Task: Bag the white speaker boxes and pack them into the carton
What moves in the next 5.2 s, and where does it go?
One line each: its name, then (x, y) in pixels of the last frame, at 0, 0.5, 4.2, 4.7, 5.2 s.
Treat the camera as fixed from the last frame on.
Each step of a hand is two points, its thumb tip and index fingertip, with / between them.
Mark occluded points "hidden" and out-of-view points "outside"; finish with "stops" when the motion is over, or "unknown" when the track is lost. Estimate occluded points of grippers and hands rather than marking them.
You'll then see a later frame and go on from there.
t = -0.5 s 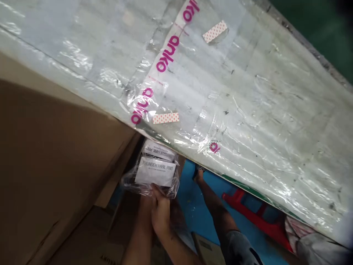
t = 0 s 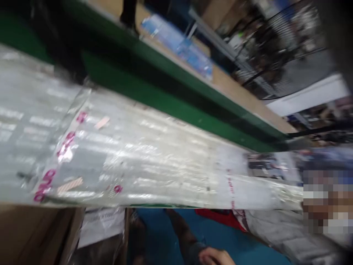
bagged white speaker box: (271, 165) (261, 157) hidden hidden hidden
right hand: (188, 260)/(184, 261) outside unknown

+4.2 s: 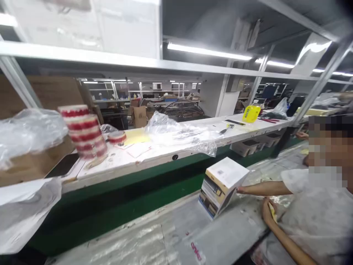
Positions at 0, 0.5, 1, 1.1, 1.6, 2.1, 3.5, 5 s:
clear plastic bag: hidden (201, 134) (202, 117) (207, 115) (218, 152) (240, 221) (234, 251) (246, 199)

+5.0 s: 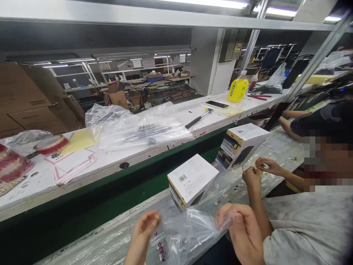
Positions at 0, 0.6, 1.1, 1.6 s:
white speaker box with barcode: (192, 184) (192, 184) (192, 184) (185, 190)
clear plastic bag: (190, 234) (199, 240) (211, 202) (190, 192)
left hand: (155, 216)/(154, 210) outside/(177, 251) (186, 212)/(192, 214) (164, 160)/(160, 169)
right hand: (237, 216)/(226, 216) (242, 259)/(243, 252) (211, 165)/(213, 167) (190, 146)/(190, 151)

